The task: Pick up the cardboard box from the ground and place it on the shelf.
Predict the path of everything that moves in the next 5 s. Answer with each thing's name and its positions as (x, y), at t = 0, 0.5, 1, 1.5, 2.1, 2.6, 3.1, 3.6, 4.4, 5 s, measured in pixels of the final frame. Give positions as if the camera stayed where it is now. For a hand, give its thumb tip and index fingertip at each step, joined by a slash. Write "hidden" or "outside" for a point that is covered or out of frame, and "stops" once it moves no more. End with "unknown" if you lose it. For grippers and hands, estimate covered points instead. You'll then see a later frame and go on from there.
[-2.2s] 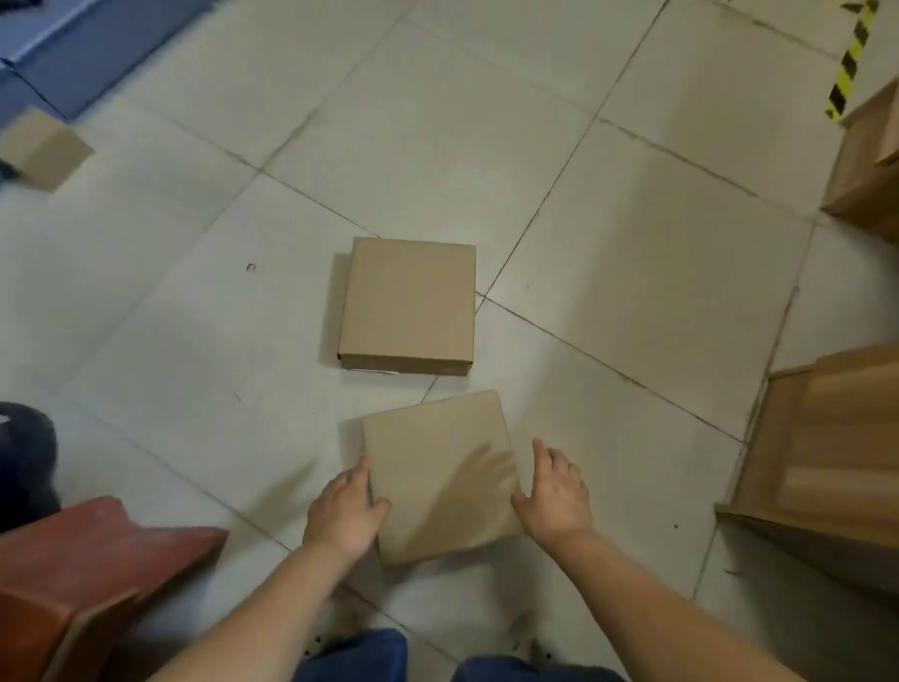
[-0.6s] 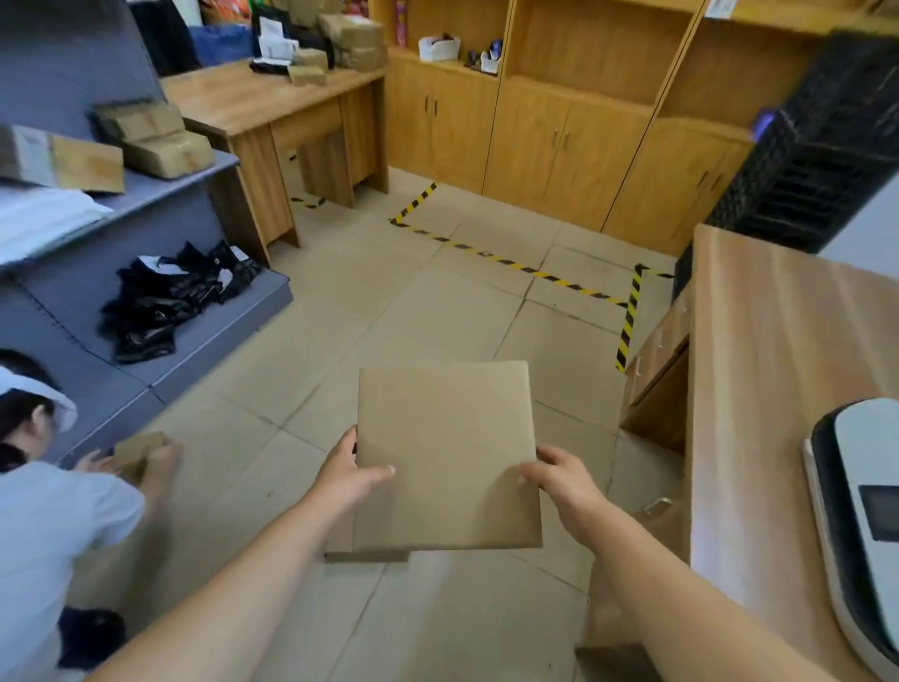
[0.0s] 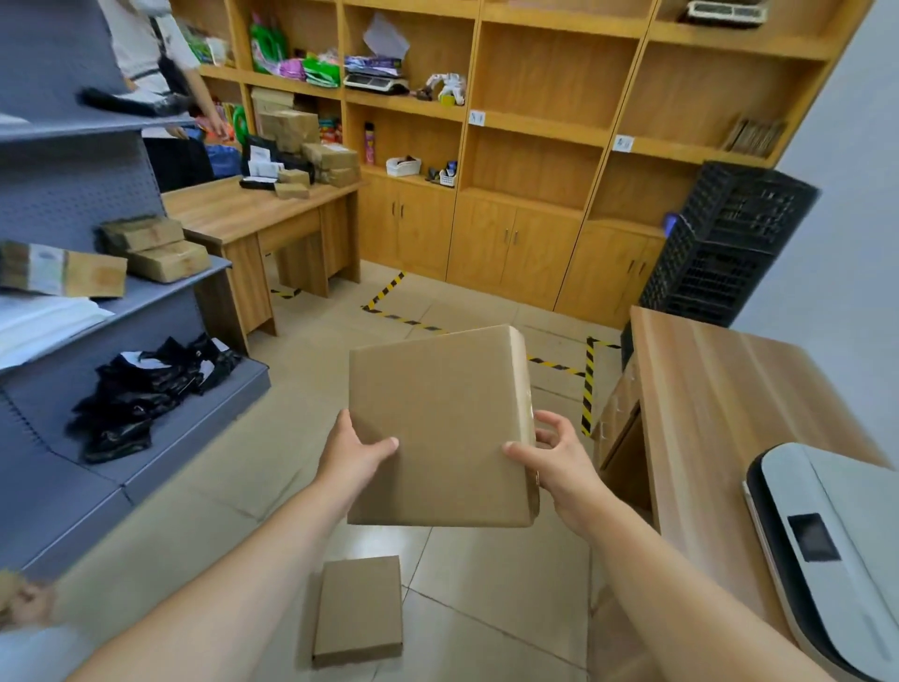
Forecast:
cardboard box labeled 菏泽: (441, 427) (441, 375) (453, 419) (458, 411) (457, 420) (461, 380) (467, 356) (478, 358) (540, 301) (561, 244)
left hand: (395, 440)/(353, 409) (458, 420)/(447, 372) (481, 431)/(406, 378) (428, 440)/(377, 368) (369, 433)/(375, 369) (402, 414)/(315, 370) (428, 441)/(379, 385) (404, 424)/(388, 364) (483, 349)/(463, 303) (524, 288)/(500, 249)
right hand: (500, 447)/(530, 412) (456, 422)/(519, 374) (478, 449)/(490, 381) (486, 458)/(500, 396) (543, 454)/(543, 440) (519, 440)/(530, 432) (500, 428)/(520, 425) (540, 427)/(582, 392) (571, 358)/(608, 329) (580, 289)/(613, 261)

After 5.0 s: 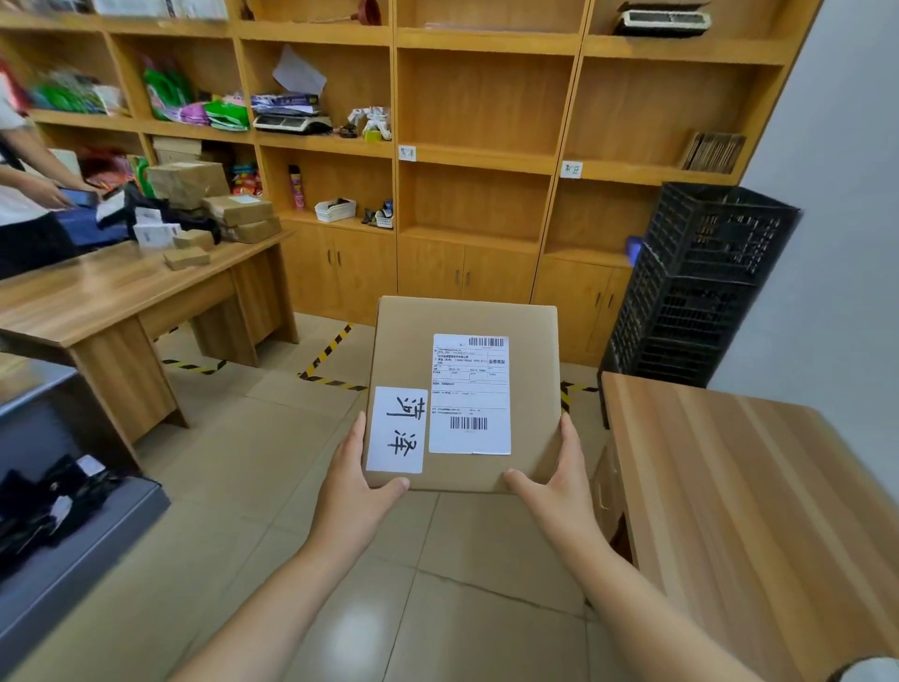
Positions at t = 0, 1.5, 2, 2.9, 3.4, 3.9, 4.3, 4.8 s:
cardboard box labeled 菏泽: (464, 394) (469, 215) (462, 194) (433, 173) (430, 157) (417, 135) (412, 123) (413, 124)
left hand: (405, 479)/(360, 408) (448, 243)/(444, 226) (443, 217)/(441, 203) (418, 191)/(410, 176) (419, 176)/(407, 161) (405, 155)/(397, 140) (401, 144)/(400, 131) (404, 133)/(407, 127)
right hand: (505, 472)/(560, 408) (487, 239)/(497, 220) (475, 216)/(486, 202) (445, 192)/(451, 180) (440, 177)/(444, 163) (426, 157)/(429, 143) (420, 142)/(424, 134) (425, 126)/(427, 128)

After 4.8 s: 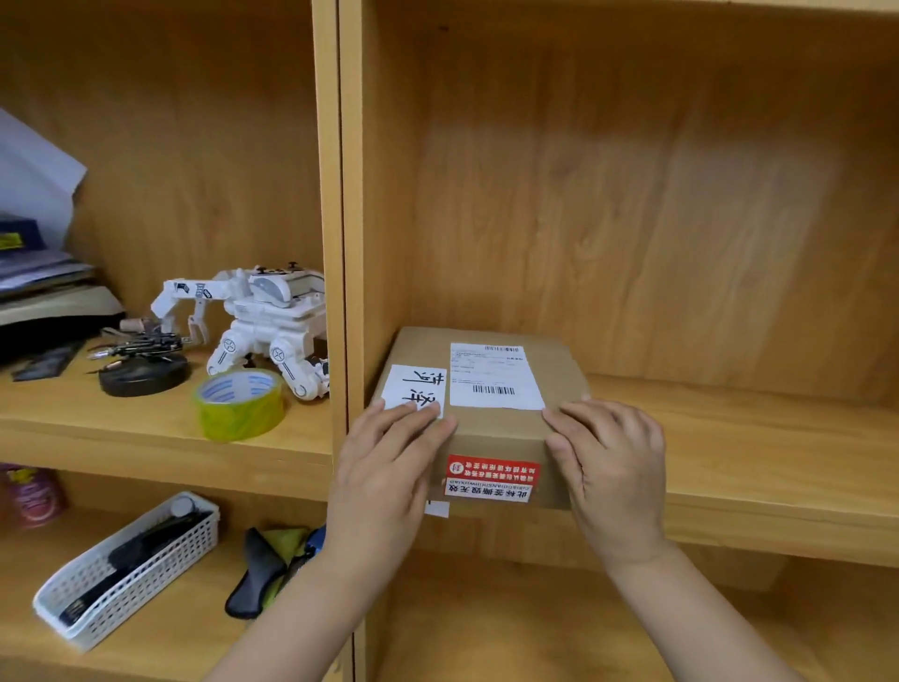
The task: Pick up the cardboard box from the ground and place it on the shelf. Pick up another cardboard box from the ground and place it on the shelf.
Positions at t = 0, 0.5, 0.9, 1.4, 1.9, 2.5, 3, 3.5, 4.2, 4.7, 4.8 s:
cardboard box labeled 菏泽: (480, 408) (491, 381) (490, 375) (470, 380) (448, 396) hidden hidden hidden hidden hidden hidden
left hand: (426, 455)/(445, 415) (435, 413)/(450, 376) (435, 414)/(448, 373) (436, 454)/(455, 410) (554, 587)/(585, 549) unknown
right hand: (555, 424)/(550, 410) (535, 403)/(536, 377) (533, 398)/(533, 372) (531, 460)/(545, 397) (682, 677)/(706, 577) unknown

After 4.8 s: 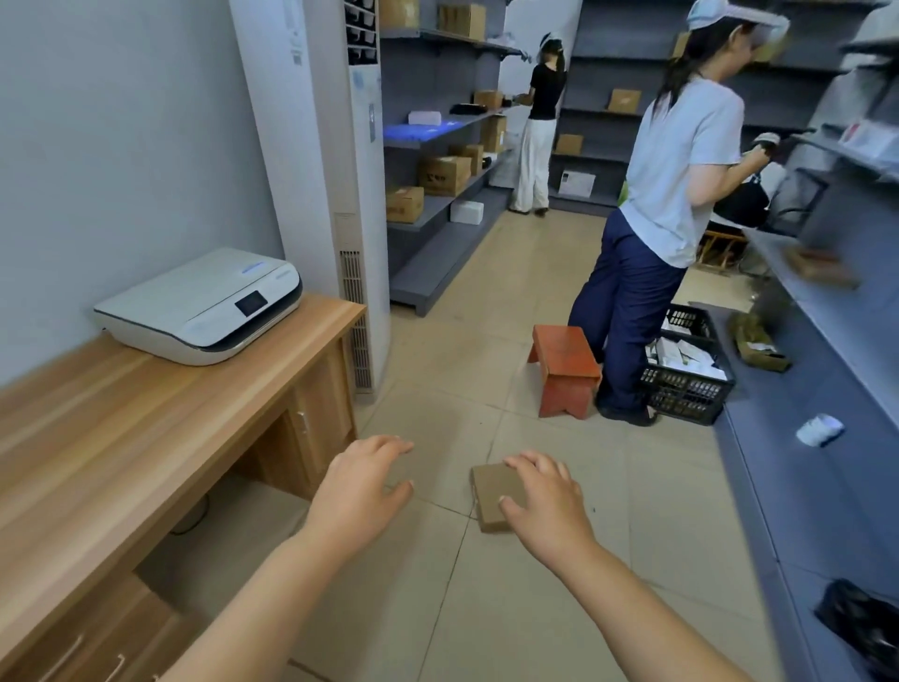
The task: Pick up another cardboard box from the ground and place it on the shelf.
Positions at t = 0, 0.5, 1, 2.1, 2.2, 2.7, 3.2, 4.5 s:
cardboard box labeled 枣庄: (493, 496) (493, 496) (493, 496) (493, 496) (493, 496) (493, 496) (493, 496) (515, 459)
left hand: (412, 475)/(412, 434) (445, 389)/(440, 355) (437, 326)/(439, 299) (515, 319)/(527, 309) (513, 325)/(527, 317) (503, 372)/(517, 366) (501, 431)/(513, 423) (504, 442)/(514, 429)
right hand: (502, 492)/(502, 453) (525, 402)/(528, 381) (512, 350)/(519, 339) (551, 350)/(561, 349) (545, 357)/(557, 357) (525, 408)/(538, 410) (522, 466)/(537, 465) (522, 462)/(551, 468)

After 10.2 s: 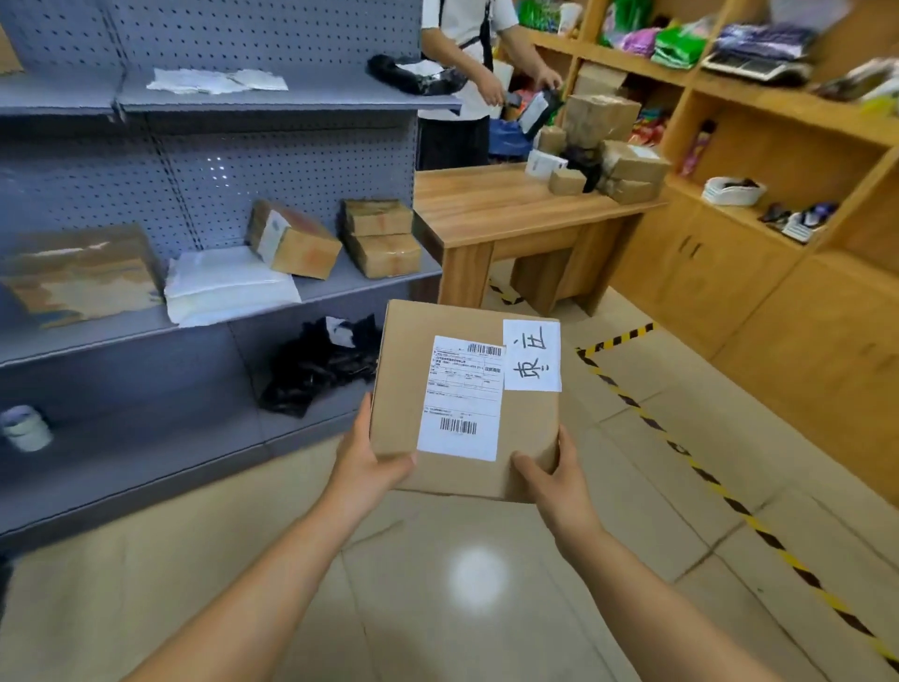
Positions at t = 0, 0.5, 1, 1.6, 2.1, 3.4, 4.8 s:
cardboard box labeled 枣庄: (466, 401) (708, 450) outside outside outside outside outside
left hand: (421, 459)/(398, 389) (631, 494)/(614, 401) outside outside outside outside outside
right hand: (516, 454)/(538, 418) (734, 527)/(820, 499) outside outside outside outside outside

